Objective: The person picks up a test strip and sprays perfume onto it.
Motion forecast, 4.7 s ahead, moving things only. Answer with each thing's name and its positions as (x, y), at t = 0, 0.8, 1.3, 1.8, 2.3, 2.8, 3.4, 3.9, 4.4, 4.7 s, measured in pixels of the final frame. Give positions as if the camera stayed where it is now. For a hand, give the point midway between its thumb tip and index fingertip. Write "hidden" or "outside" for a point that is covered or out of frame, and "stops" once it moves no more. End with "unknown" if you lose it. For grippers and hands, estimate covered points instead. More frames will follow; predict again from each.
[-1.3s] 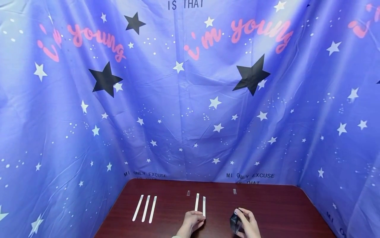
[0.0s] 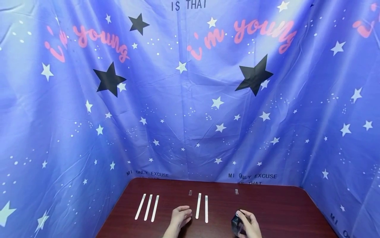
white paper test strip: (155, 208) (155, 208) (155, 208) (155, 206) (155, 207) (157, 206) (166, 204) (190, 205) (212, 212) (220, 215)
dark perfume bottle: (237, 224) (235, 226) (235, 226) (234, 227) (233, 226) (234, 226) (232, 225) (231, 221) (228, 216) (230, 214)
left hand: (193, 210) (164, 209) (152, 215) (154, 219) (154, 220) (154, 221) (164, 219) (189, 222) (210, 231) (217, 234)
right hand: (242, 212) (239, 215) (240, 215) (239, 215) (238, 215) (238, 215) (237, 213) (235, 209) (234, 205) (235, 205)

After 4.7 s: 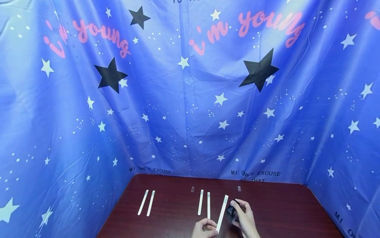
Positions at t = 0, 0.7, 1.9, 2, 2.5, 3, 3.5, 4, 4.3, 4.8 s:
white paper test strip: (222, 214) (227, 217) (220, 205) (220, 205) (217, 207) stops
dark perfume bottle: (232, 212) (236, 212) (248, 224) (248, 225) (248, 225) (246, 226) (243, 224) stops
left hand: (220, 232) (224, 235) (223, 219) (222, 218) (221, 217) (216, 216) (202, 211) (176, 205) (160, 205) (151, 215)
right hand: (237, 202) (242, 201) (254, 213) (254, 213) (255, 214) (253, 214) stops

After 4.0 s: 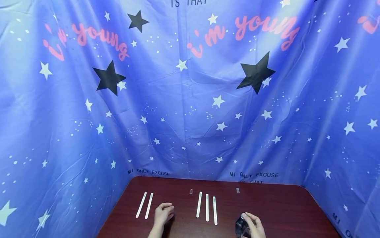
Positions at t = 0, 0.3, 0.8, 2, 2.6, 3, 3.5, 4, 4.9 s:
white paper test strip: (148, 206) (148, 206) (148, 204) (174, 200) (208, 208) (224, 214) (231, 217) (232, 218) (224, 212)
dark perfume bottle: (241, 226) (241, 227) (241, 228) (238, 226) (236, 220) (235, 215) (238, 214) (238, 215) (248, 227)
left hand: (175, 207) (159, 207) (149, 217) (173, 217) (207, 228) (222, 235) (229, 237) outside (226, 230)
right hand: (247, 215) (248, 215) (249, 216) (246, 214) (244, 208) (241, 204) (243, 204) (243, 204) (256, 215)

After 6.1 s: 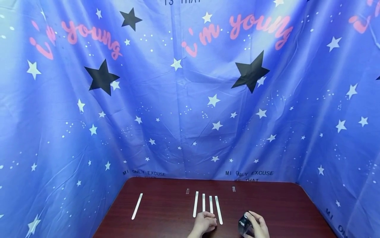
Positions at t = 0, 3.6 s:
white paper test strip: (137, 206) (147, 203)
left hand: (218, 221) (143, 221)

